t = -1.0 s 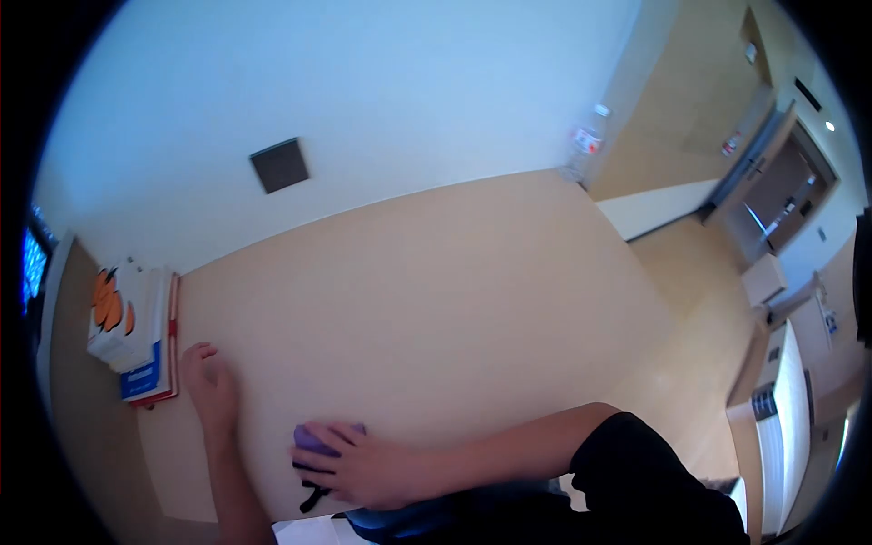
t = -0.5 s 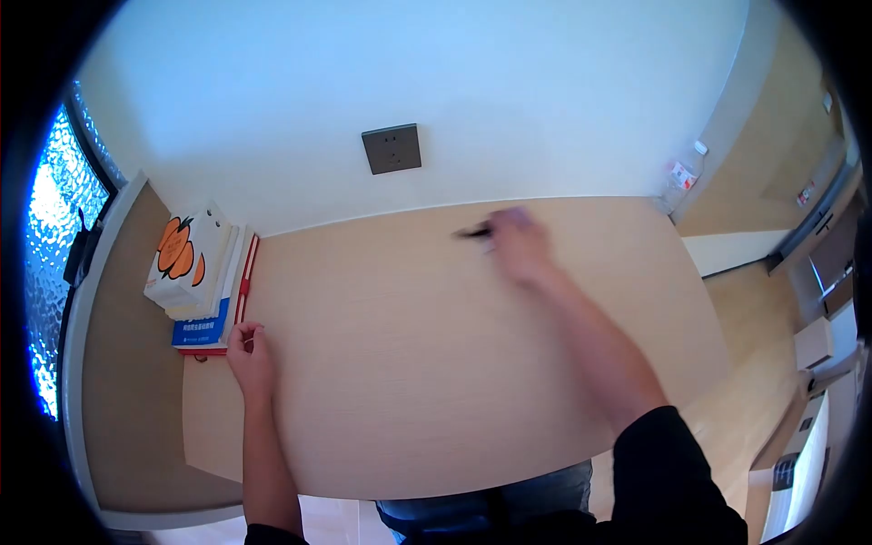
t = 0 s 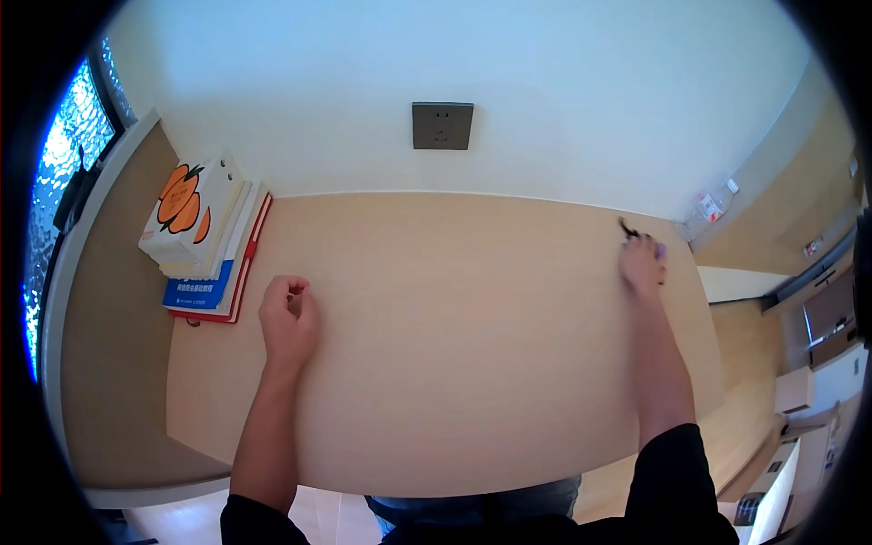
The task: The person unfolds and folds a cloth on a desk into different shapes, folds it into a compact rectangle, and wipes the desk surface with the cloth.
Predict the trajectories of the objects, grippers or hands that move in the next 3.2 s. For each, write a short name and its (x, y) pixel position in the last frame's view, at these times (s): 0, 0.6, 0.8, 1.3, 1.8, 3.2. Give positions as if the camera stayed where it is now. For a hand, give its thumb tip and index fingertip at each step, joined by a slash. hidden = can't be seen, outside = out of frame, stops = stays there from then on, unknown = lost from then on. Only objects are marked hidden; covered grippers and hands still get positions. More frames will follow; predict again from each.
purple cloth with black loop: (647, 251) (314, 377) (413, 392) (670, 292) (577, 236) (345, 439)
left hand: (305, 291)/(303, 286) (242, 280)/(266, 287) (247, 282)/(271, 295) (276, 279)/(291, 297) (312, 292)/(310, 310) (282, 284)/(288, 290)
right hand: (623, 247)/(632, 239) (315, 419)/(295, 385) (423, 427)/(395, 399) (669, 298)/(670, 281) (566, 243)/(567, 220) (355, 466)/(335, 447)

